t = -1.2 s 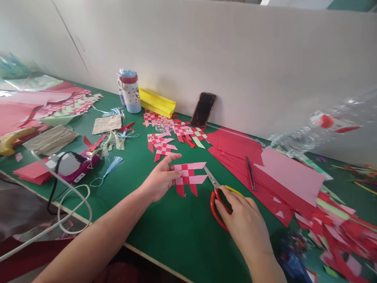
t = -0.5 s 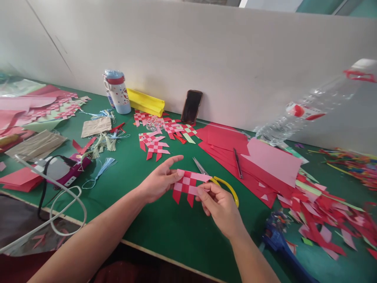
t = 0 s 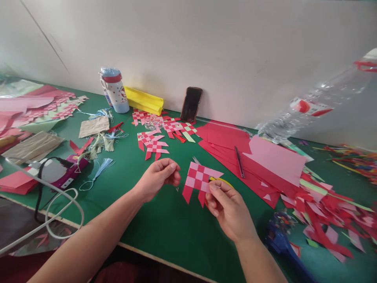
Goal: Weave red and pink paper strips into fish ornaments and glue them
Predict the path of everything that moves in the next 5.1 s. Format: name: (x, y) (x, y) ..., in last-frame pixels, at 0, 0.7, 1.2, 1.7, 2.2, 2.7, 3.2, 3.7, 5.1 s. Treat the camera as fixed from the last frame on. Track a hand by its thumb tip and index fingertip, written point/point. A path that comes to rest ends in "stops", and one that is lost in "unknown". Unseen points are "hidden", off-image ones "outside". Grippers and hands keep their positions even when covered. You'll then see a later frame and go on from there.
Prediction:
red and pink woven paper fish: (199, 180) (196, 198) (191, 197) (190, 192) (181, 179) (177, 172) (166, 165) stops
scissors with red and yellow handles: (211, 179) (211, 179) (211, 179) (211, 179) (209, 181) (220, 170) (203, 189) stops
left hand: (179, 164)/(179, 169) (186, 186)/(183, 185) (192, 185)/(182, 187) (193, 191)/(185, 187) (187, 182)/(185, 180) (180, 174)/(180, 172) (170, 169)/(173, 166) stops
right hand: (210, 183)/(210, 191) (204, 185)/(200, 192) (201, 200)/(199, 184) (198, 196)/(195, 195) (211, 189)/(215, 177) (220, 181)/(227, 162) (212, 200)/(205, 176) (209, 201)/(201, 180) (210, 201)/(201, 180)

